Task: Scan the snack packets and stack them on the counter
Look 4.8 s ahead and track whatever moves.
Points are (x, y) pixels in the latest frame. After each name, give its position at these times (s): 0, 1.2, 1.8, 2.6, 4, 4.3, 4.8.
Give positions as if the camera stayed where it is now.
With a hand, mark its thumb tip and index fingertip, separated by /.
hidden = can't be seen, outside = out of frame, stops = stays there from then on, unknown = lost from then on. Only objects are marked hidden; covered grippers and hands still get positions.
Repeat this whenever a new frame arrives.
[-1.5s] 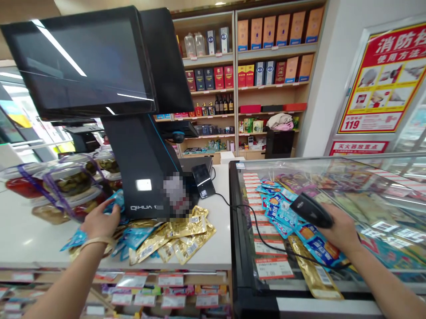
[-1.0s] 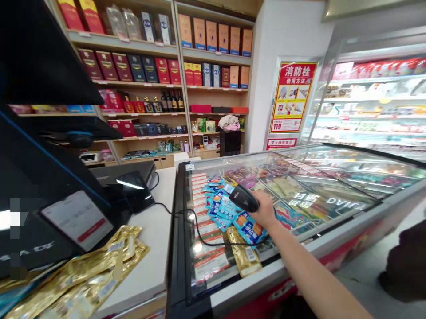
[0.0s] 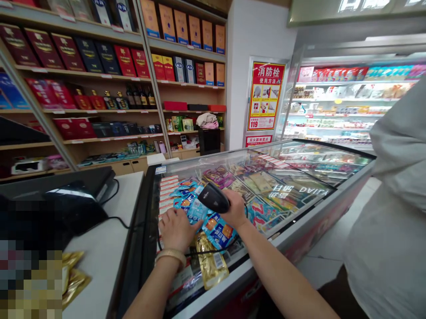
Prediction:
black barcode scanner: (214, 198) (203, 205) (203, 205) (218, 204) (213, 201) stops
blue snack packet: (196, 211) (172, 202) (173, 203) hidden hidden hidden hidden
left hand: (198, 220)/(181, 215) (166, 204)/(163, 202) (167, 204)/(166, 203) unknown
right hand: (218, 203)/(216, 196) (210, 214)/(207, 204) (211, 213)/(207, 203) (219, 209)/(219, 205) (217, 205)/(215, 198) stops

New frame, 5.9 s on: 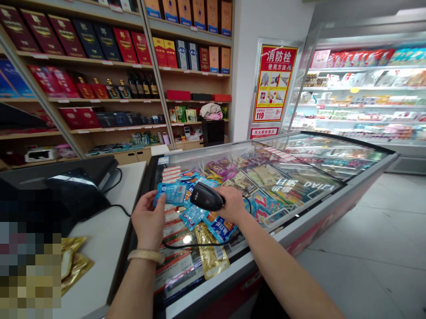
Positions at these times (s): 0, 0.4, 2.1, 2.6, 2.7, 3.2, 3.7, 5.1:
black barcode scanner: (206, 197) (206, 198) (216, 200) (216, 196) (214, 196) (216, 191) (216, 191) (209, 196)
blue snack packet: (170, 194) (171, 194) outside hidden hidden hidden hidden hidden
blue snack packet: hidden hidden (186, 198) (186, 198) (186, 198) (186, 198) (190, 195) (168, 187)
left hand: (165, 193)/(159, 192) (166, 193)/(159, 192) outside unknown
right hand: (212, 204)/(209, 194) (212, 206)/(209, 196) (218, 204)/(217, 198) (219, 202)/(216, 195) (219, 201)/(217, 194) (221, 196)/(219, 189) (220, 197)/(218, 187) (213, 203)/(212, 195)

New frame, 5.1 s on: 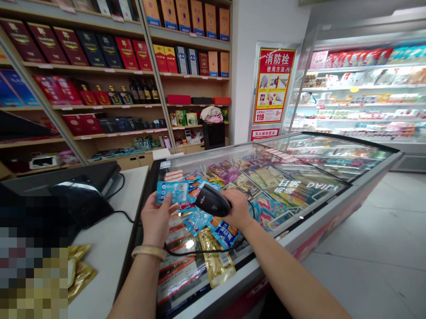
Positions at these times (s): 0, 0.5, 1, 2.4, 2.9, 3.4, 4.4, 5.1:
black barcode scanner: (213, 200) (210, 201) (211, 201) (220, 203) (217, 200) (220, 194) (216, 196) (208, 204)
blue snack packet: (172, 192) (176, 193) (177, 193) outside hidden hidden hidden hidden
blue snack packet: (197, 221) (197, 221) (197, 221) (197, 221) (197, 221) (197, 221) (174, 198) (178, 203)
left hand: (173, 193)/(165, 193) (175, 194)/(170, 191) (176, 195)/(170, 192) outside unknown
right hand: (217, 207)/(215, 199) (216, 209)/(212, 200) (217, 208)/(213, 200) (222, 210)/(221, 203) (222, 206)/(218, 198) (225, 200)/(222, 192) (221, 202)/(218, 193) (215, 212)/(211, 202)

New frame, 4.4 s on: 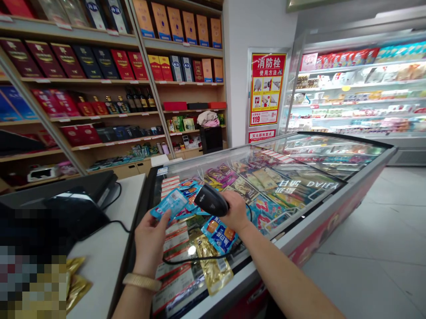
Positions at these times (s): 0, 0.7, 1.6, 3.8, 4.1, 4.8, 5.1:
black barcode scanner: (212, 201) (204, 209) (205, 209) (216, 199) (215, 198) (218, 201) (219, 201)
left hand: (171, 210)/(166, 211) (169, 210)/(167, 207) (168, 210)/(167, 207) (118, 242)/(105, 220) (201, 243)/(196, 232) (204, 261)/(190, 241) (198, 252)/(191, 256)
right hand: (216, 207)/(214, 198) (211, 217)/(207, 207) (211, 217)/(207, 207) (219, 204)/(217, 197) (219, 204)/(217, 197) (219, 207)/(220, 199) (219, 208)/(221, 203)

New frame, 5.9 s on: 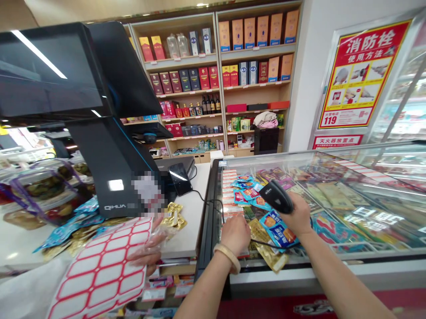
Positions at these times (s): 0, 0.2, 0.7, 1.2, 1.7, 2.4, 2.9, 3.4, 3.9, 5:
black barcode scanner: (276, 197) (276, 197) (269, 198) (258, 206) (257, 208) (264, 205) (265, 205) (275, 195) (279, 192) (273, 197)
gold snack packet: (267, 245) (248, 216) (230, 194) (230, 192) (231, 193) (186, 192) (171, 216) hidden hidden hidden
blue snack packet: (278, 229) (278, 229) (278, 229) (278, 229) (278, 229) (278, 229) (278, 229) (278, 229) (279, 228) (229, 186)
left hand: (245, 225)/(246, 228) (234, 206)/(236, 209) (229, 190)/(224, 189) (229, 185)/(227, 185) (229, 186)/(228, 186) (184, 184)/(175, 182) (170, 206)/(165, 200) (181, 185)/(177, 176) (280, 235)/(275, 221) (230, 185)/(225, 193)
right hand: (278, 203)/(277, 197) (278, 203)/(277, 195) (274, 203)/(271, 196) (265, 215)/(260, 204) (264, 215)/(260, 206) (269, 211)/(265, 201) (268, 211)/(266, 202) (280, 201)/(277, 193) (281, 197)/(281, 193) (274, 203)/(274, 196)

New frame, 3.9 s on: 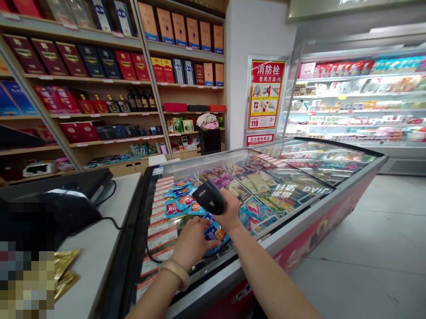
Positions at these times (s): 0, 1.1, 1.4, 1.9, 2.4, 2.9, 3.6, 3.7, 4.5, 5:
black barcode scanner: (209, 198) (203, 205) (194, 212) (192, 213) (193, 212) (199, 209) (202, 209) (202, 210) (210, 197) (211, 196)
blue snack packet: (214, 235) (150, 206) (152, 208) (152, 209) (153, 209) (135, 210) (75, 273) stops
blue snack packet: hidden (206, 229) (206, 229) (206, 229) (206, 229) (206, 229) (206, 229) (206, 229) (206, 229) (201, 212)
left hand: (215, 241)/(211, 227) (149, 206)/(146, 217) (147, 208)/(144, 218) (150, 208)/(149, 213) (149, 209)/(149, 212) (126, 210)/(125, 221) (32, 271)/(7, 282) (33, 269)/(5, 282) (194, 233)/(204, 218) (206, 224)/(214, 219)
right hand: (211, 203)/(212, 198) (204, 211)/(205, 203) (200, 218)/(196, 207) (199, 220)/(195, 211) (199, 220)/(196, 210) (202, 217)/(199, 207) (201, 217)/(204, 207) (201, 218)/(204, 207) (208, 203)/(212, 196) (211, 202)/(213, 197)

